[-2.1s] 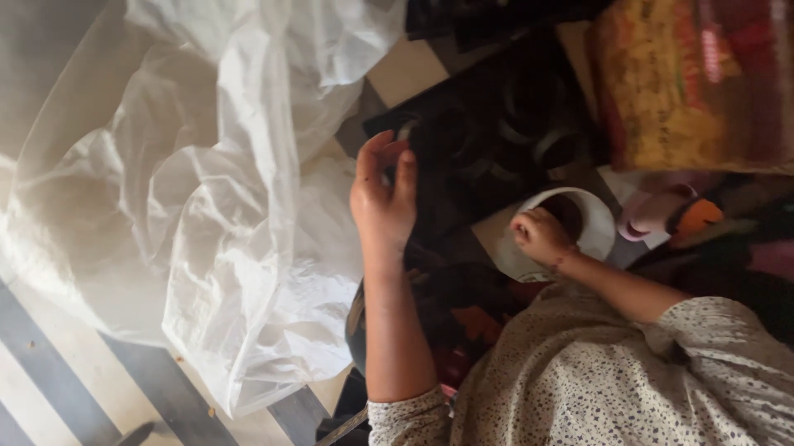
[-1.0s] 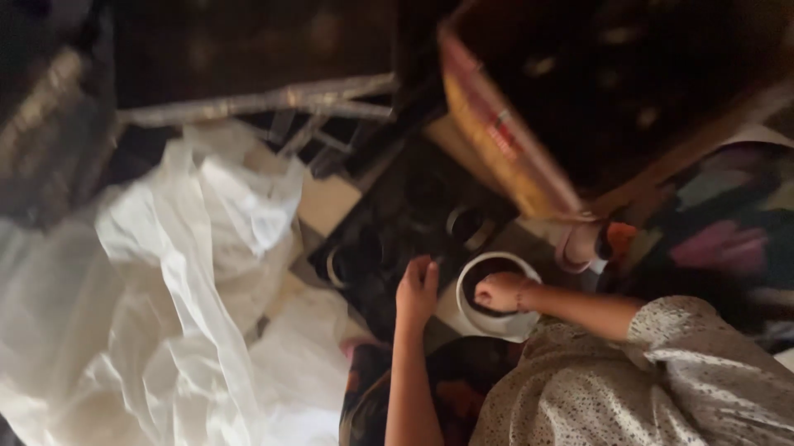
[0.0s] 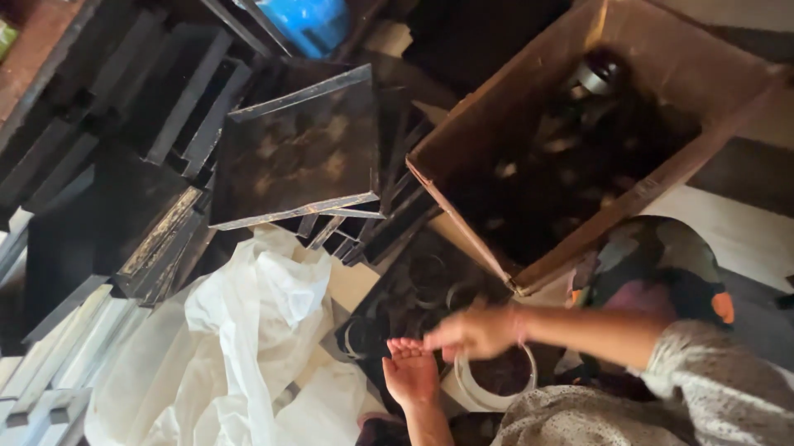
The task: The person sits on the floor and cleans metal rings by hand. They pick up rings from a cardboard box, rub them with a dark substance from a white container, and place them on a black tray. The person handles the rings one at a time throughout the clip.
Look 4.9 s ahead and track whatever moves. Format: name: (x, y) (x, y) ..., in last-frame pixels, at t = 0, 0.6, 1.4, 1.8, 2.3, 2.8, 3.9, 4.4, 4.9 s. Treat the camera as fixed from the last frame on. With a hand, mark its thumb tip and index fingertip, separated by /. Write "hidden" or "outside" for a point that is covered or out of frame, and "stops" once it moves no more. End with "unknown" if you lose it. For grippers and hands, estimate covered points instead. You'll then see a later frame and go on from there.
bunch of metal rings: hidden hidden hidden hidden (523, 167) (410, 369) (415, 358) (407, 365) (413, 368)
left hand: (382, 359)/(390, 341) (385, 387)/(388, 384) (373, 374)/(377, 371) (371, 391)/(376, 387) (420, 347)/(430, 344) (392, 409)/(406, 378) (411, 393)/(405, 377) (422, 393)/(410, 364) (423, 397)/(416, 369)
right hand: (448, 354)/(428, 341) (504, 179)/(505, 172) (517, 215)/(517, 201) (523, 206)/(523, 193) (523, 221)/(508, 211) (442, 414)/(436, 390) (435, 340)/(434, 320) (441, 402)/(444, 380) (440, 409)/(451, 391)

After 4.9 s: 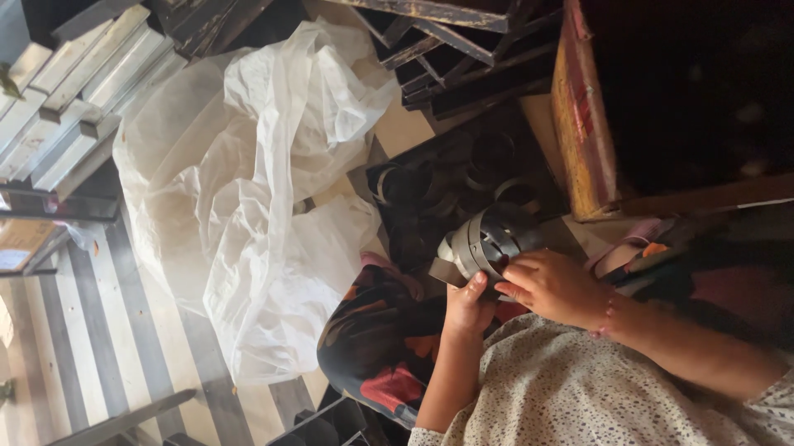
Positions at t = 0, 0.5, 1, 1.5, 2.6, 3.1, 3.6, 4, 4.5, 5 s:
bunch of metal rings: (484, 245) (453, 251) (467, 232) (460, 242) (449, 240) (481, 216) (472, 216) (471, 232) (444, 208) (420, 203)
left hand: (482, 276)/(480, 249) (438, 265)/(446, 255) (458, 252)/(454, 242) (423, 240)/(469, 233) (393, 264)/(457, 241) (416, 235)/(461, 236) (395, 227)/(455, 231) (399, 237)/(456, 226) (454, 240)/(450, 216) (425, 218)/(424, 206)
right hand: (497, 293)/(516, 284) (550, 218)/(560, 214) (520, 241)/(509, 236) (533, 241)/(507, 242) (516, 232)/(469, 231) (583, 224)/(569, 238) (567, 194)/(529, 201) (534, 217)/(487, 215) (477, 208)/(495, 216) (460, 239)/(457, 225)

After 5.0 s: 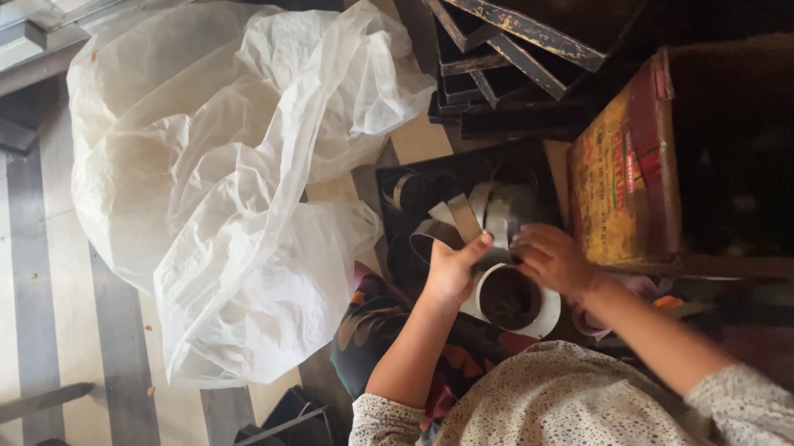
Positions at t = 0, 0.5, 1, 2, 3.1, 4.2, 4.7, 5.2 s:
bunch of metal rings: (478, 219) (457, 214) (452, 214) (446, 219) (458, 220) (464, 214) (470, 220) (471, 224)
left hand: (485, 235)/(480, 223) (464, 218)/(462, 205) (466, 216)/(459, 202) (475, 227)/(448, 199) (480, 219)/(462, 205) (474, 216)/(474, 217) stops
right hand: (511, 264)/(514, 250) (495, 259)/(495, 250) (488, 256)/(489, 251) (488, 259)/(486, 253) (509, 247)/(508, 236) (496, 257)/(513, 250) (487, 262)/(489, 248) (492, 266)/(487, 258)

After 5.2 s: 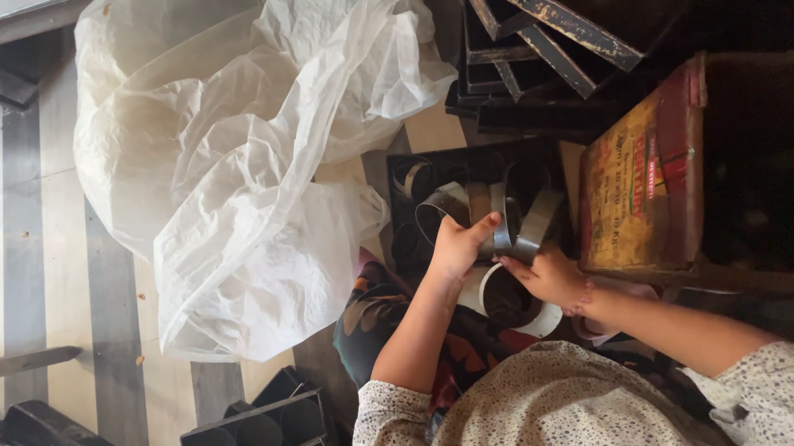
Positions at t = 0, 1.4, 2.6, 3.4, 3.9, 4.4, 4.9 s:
bunch of metal rings: (490, 218) (513, 242) (543, 279) (548, 277) (541, 269) (529, 243) (545, 235)
left hand: (498, 215)/(499, 211) (508, 299)/(512, 282) (549, 300)/(560, 291) (550, 300)/(561, 296) (546, 303)/(547, 301) (515, 278)/(513, 257) (517, 260)/(509, 249)
right hand: (505, 262)/(501, 254) (571, 273)/(568, 257) (578, 257)/(573, 244) (574, 255)/(570, 241) (561, 262)/(562, 239) (556, 255)/(553, 235) (587, 216)/(583, 197)

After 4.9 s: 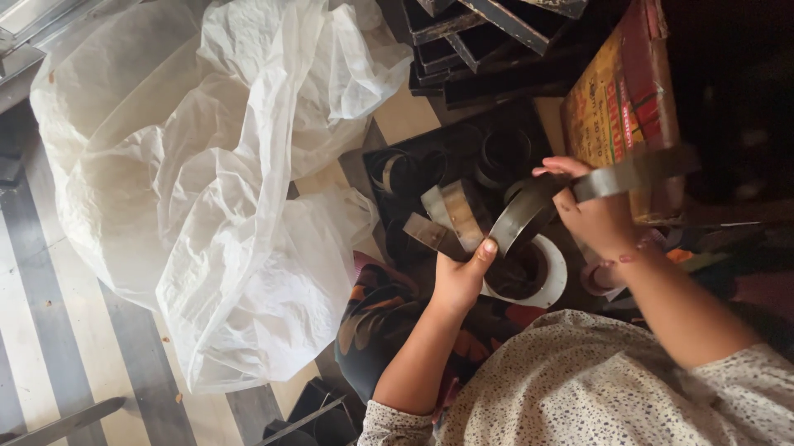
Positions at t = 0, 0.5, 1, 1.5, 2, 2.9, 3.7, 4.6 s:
bunch of metal rings: (515, 213) (481, 212) (505, 219) (494, 205) (486, 204) (465, 210) (469, 215) (476, 209)
left hand: (492, 244)/(484, 233) (483, 243)/(477, 226) (496, 267)/(497, 255) (467, 217)/(476, 214) (473, 216)/(468, 200) (452, 201)/(457, 202) (439, 202)/(450, 208) (466, 215)/(469, 219)
right hand: (552, 184)/(544, 166) (515, 213)/(511, 208) (536, 201)/(520, 185) (596, 209)/(586, 216) (493, 239)/(493, 218) (469, 253)/(465, 245) (472, 258)/(470, 247) (477, 254)/(471, 245)

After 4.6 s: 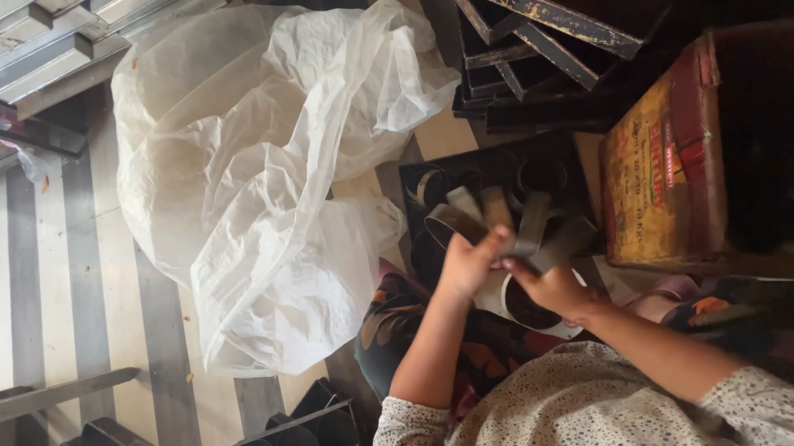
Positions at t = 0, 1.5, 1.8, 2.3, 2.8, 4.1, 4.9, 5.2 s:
bunch of metal rings: (509, 225) (520, 217) (532, 234) (530, 238) (518, 232) (521, 231) (545, 237) (573, 242)
left hand: (499, 230)/(501, 235) (499, 220)/(503, 219) (480, 213)/(486, 219) (483, 218)/(491, 219) (493, 219)/(497, 218) (475, 207)/(504, 210) (557, 276)/(538, 272) (541, 278)/(537, 267)
right hand: (504, 270)/(499, 260) (512, 252)/(510, 237) (520, 269)/(513, 253) (518, 274)/(515, 258) (509, 273)/(508, 259) (509, 267)/(509, 250) (566, 243)/(556, 236) (611, 229)/(598, 228)

